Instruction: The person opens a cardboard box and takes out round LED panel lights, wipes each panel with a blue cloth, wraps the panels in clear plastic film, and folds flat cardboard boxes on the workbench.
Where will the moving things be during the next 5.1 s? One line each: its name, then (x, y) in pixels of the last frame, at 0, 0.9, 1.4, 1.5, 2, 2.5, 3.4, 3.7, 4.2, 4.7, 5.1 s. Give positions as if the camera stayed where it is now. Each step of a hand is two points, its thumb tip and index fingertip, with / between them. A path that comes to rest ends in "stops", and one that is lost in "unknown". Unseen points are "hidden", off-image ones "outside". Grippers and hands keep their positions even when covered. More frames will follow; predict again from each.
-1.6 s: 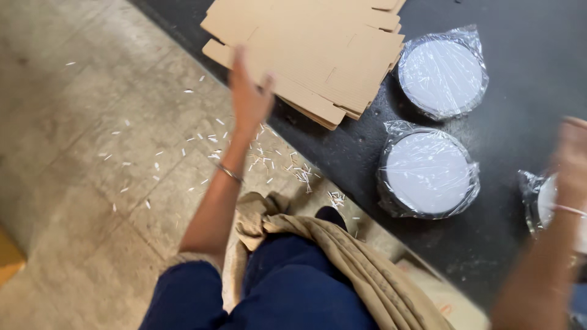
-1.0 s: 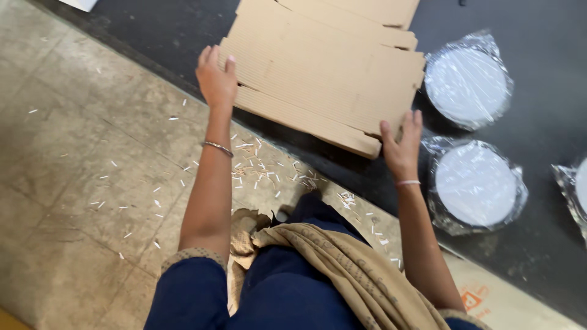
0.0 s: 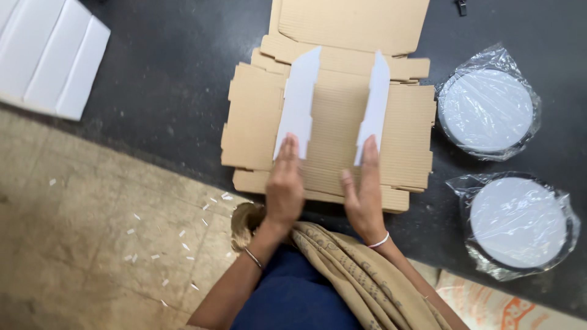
folding cardboard box: (335, 115) (337, 123) (332, 118) (332, 114) (327, 126) (313, 129) (325, 126) (331, 114) (343, 124) (340, 128) (337, 127)
left hand: (294, 166)/(294, 136) (309, 73)/(303, 61) (320, 97)/(328, 84) (326, 96)/(330, 85) (284, 33)/(300, 54) (265, 214)/(267, 189) (226, 115)/(241, 104) (287, 41)/(301, 41) (300, 61)/(315, 67) (291, 59)/(310, 67) (284, 61)/(305, 66)
right hand: (348, 174)/(371, 144) (391, 114)/(401, 108) (356, 107)/(367, 91) (353, 104)/(361, 91) (447, 81)/(412, 97) (357, 233)/(355, 222) (336, 186)/(329, 178) (338, 183)/(331, 176) (371, 150)/(377, 139) (436, 140)/(446, 132) (427, 106)/(434, 100)

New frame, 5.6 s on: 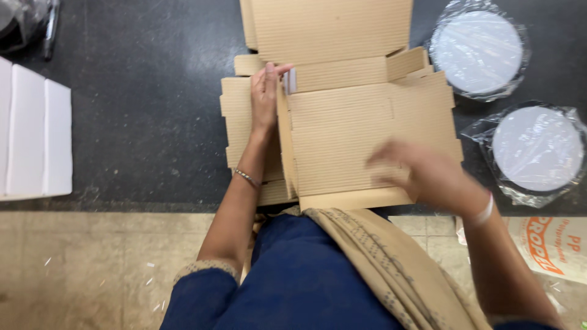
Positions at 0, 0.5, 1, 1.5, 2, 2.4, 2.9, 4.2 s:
folding cardboard box: (341, 119) (333, 105) (325, 106) (331, 107) (338, 108) (347, 99) (340, 99) (338, 97)
left hand: (269, 67)/(290, 68) (254, 57)/(276, 73) (249, 63)/(255, 66) (281, 73)/(257, 58) (287, 76)/(261, 63) (284, 103)/(253, 89) (299, 141)/(304, 129) (305, 148)/(292, 136)
right hand: (380, 177)/(374, 161) (355, 174)/(335, 161) (324, 182)/(287, 160) (320, 182)/(301, 165) (321, 176)/(334, 144) (307, 160)/(314, 135) (317, 164)/(319, 144) (314, 156)/(331, 156)

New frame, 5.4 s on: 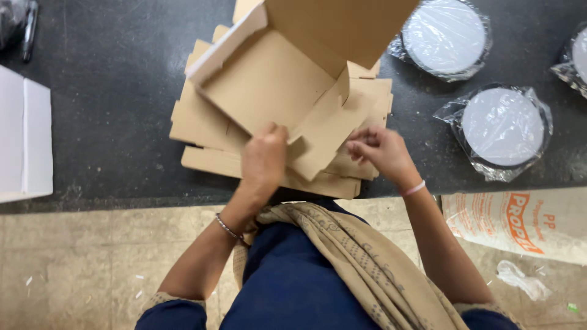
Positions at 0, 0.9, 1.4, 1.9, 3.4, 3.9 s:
folding cardboard box: (284, 78) (276, 69) (273, 67) (273, 64) (280, 78) (285, 81)
round LED panel in plastic film: (444, 37) (444, 37) (444, 37) (444, 37) (444, 37) (456, 25)
left hand: (280, 137)/(283, 136) (303, 167)/(276, 128) (291, 137)/(282, 138) (289, 128)/(280, 133) (324, 141)/(312, 117) (316, 142)/(316, 139)
right hand: (356, 140)/(355, 134) (338, 127)/(321, 97) (343, 105)/(320, 102) (344, 87)/(320, 93) (328, 101)/(324, 83) (437, 43)/(439, 32)

